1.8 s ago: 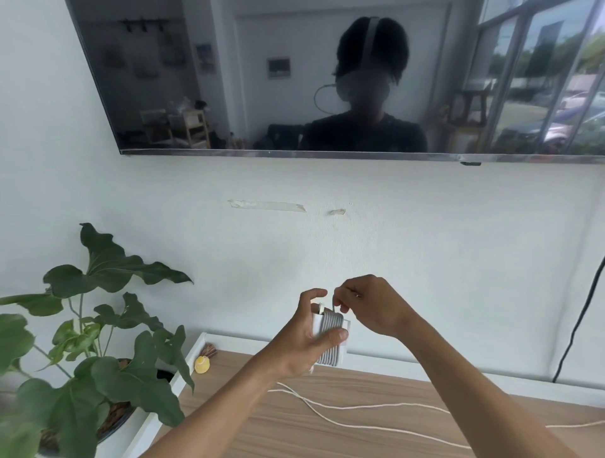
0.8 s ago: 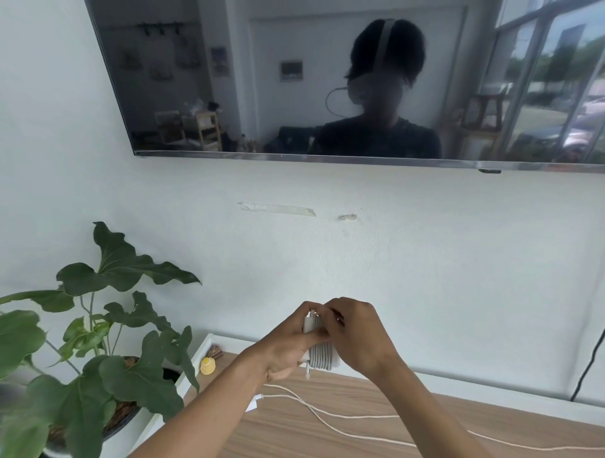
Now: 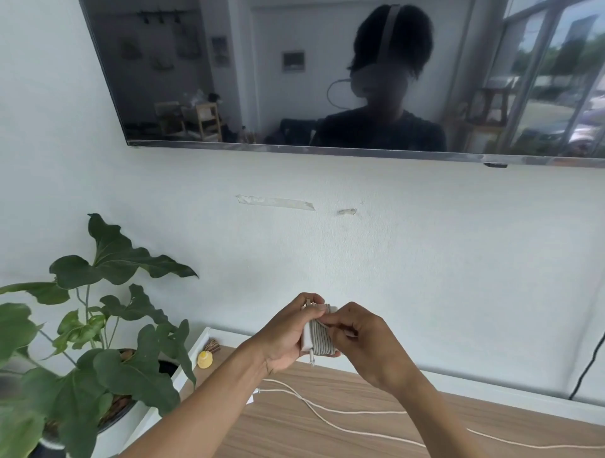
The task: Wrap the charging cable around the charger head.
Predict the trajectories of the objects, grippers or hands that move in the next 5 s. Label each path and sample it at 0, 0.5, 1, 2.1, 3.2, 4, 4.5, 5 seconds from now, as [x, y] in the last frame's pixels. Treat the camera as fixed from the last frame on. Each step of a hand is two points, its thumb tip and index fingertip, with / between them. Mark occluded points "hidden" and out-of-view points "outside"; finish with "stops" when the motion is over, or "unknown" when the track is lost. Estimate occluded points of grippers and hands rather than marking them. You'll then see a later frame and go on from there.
large white charger with coiled cable: [320, 333] [313, 320] [312, 320] [312, 348] [296, 314] [291, 305] [290, 302] [286, 306]
left hand: [330, 309]/[326, 309] [316, 302]/[315, 298] [315, 299]/[315, 298] [324, 340]/[314, 316] [296, 297]/[299, 292] [283, 281]/[284, 282] [289, 276]/[285, 278] [284, 287]/[279, 286]
right hand: [332, 329]/[312, 320] [337, 318]/[333, 310] [333, 321]/[325, 314] [309, 285]/[298, 298] [318, 312]/[313, 313] [312, 297]/[302, 299] [310, 294]/[307, 294] [305, 301]/[301, 299]

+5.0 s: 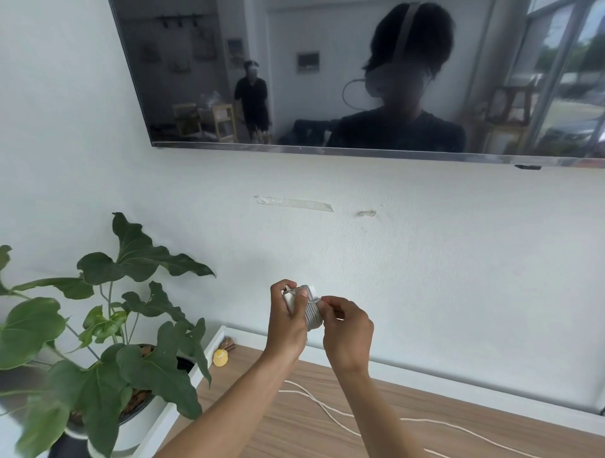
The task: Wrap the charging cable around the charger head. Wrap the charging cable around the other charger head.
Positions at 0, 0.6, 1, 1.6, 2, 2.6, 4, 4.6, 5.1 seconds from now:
large white charger with coiled cable: [305, 308] [309, 316] [308, 315] [315, 320] [317, 325] [320, 324] outside outside outside
left hand: [303, 289]/[298, 287] [303, 298]/[301, 297] [305, 298]/[302, 296] [313, 306]/[312, 304] [316, 311]/[314, 309] [313, 307]/[312, 305] outside/[265, 451] outside/[251, 441] [264, 405]/[263, 407]
right hand: [325, 303]/[320, 301] [318, 318]/[322, 311] [320, 318]/[321, 314] [327, 324]/[327, 318] [328, 329]/[329, 329] [322, 336]/[332, 332] outside/[288, 432] outside [291, 398]/[288, 403]

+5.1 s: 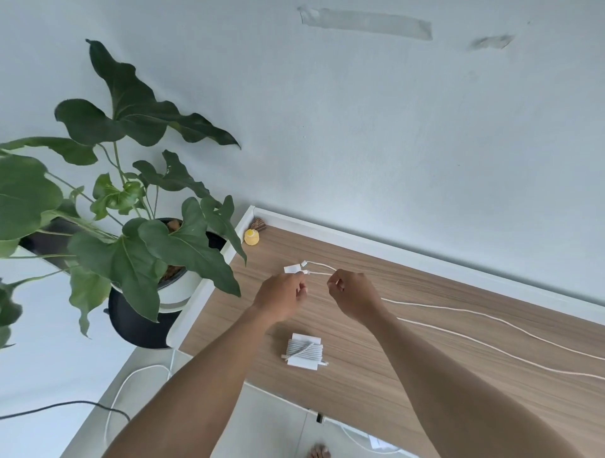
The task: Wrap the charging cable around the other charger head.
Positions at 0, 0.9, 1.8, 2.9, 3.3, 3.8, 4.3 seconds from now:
small white charger with cable: [293, 270] [307, 267] outside outside outside outside outside
left hand: [303, 287]/[303, 288] [306, 277]/[308, 256] outside outside outside/[592, 320] outside outside
right hand: [333, 283]/[329, 288] [344, 281]/[342, 265] outside outside outside outside outside

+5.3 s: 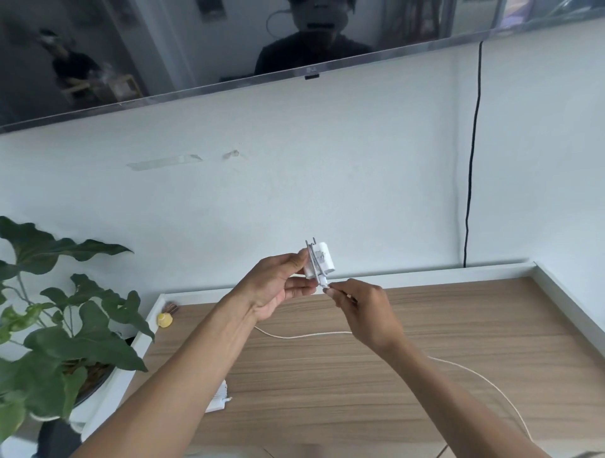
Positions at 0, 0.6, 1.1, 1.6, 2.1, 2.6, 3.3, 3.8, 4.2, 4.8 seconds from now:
small white charger with cable: [319, 261] [317, 288] [319, 259] [333, 285] [328, 277] [325, 272] [302, 281] [321, 279] [312, 259] [309, 273]
left hand: [311, 254]/[320, 266] [316, 276]/[313, 285] [308, 249]/[322, 262] [326, 283]/[334, 279] [316, 279]/[321, 267] [315, 272]/[320, 264] [303, 281]/[301, 273] [304, 278]/[312, 264] [298, 259]/[305, 257] [309, 271]/[303, 271]
right hand: [332, 287]/[334, 302] [331, 252]/[327, 262] [335, 253]/[322, 250] [343, 256]/[339, 257] [335, 260]/[324, 263] [323, 287]/[321, 308] [315, 274]/[318, 281] [313, 251]/[311, 259] [303, 286]/[299, 303] [314, 284]/[324, 300]

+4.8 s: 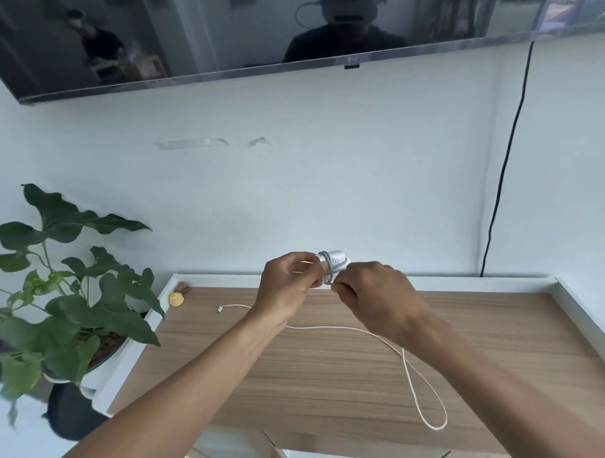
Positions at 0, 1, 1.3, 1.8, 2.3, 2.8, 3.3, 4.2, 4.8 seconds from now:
small white charger with cable: [332, 265] [342, 280] [329, 266] [334, 295] [341, 296] [321, 260] [317, 279] [321, 269] [334, 296]
left hand: [332, 264]/[325, 263] [328, 277]/[336, 275] [318, 262]/[322, 270] [329, 290]/[325, 287] [331, 287]/[339, 285] [310, 256]/[315, 262] [309, 278]/[307, 274] [306, 266]/[316, 270] [329, 291]/[329, 291]
right hand: [336, 277]/[345, 293] [346, 266]/[339, 270] [325, 290]/[333, 314] [336, 272]/[331, 281] [340, 263]/[338, 273] [325, 289]/[346, 305] [340, 270]/[338, 280] [324, 293]/[342, 310] [345, 266]/[340, 276]

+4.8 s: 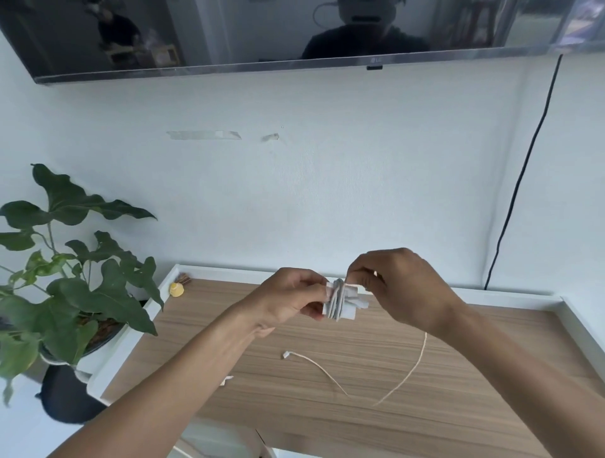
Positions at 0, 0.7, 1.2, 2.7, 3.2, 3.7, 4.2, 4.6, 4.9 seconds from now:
small white charger with cable: [340, 300] [344, 292] [346, 310] [350, 320] [340, 302] [352, 343] [361, 322] [404, 229] [395, 217]
left hand: [336, 295]/[335, 294] [332, 285]/[342, 293] [335, 306]/[339, 314] [339, 310]/[348, 316] [326, 296]/[333, 303] [344, 332]/[348, 328] [351, 316]/[366, 326] [387, 227]/[398, 237] [383, 216]/[384, 228]
right hand: [354, 270]/[348, 280] [351, 308]/[359, 333] [358, 307]/[362, 317] [367, 307]/[366, 329] [355, 326]/[356, 340] [362, 312]/[362, 324] [371, 335]/[383, 353] [402, 244]/[410, 267] [407, 243]/[395, 255]

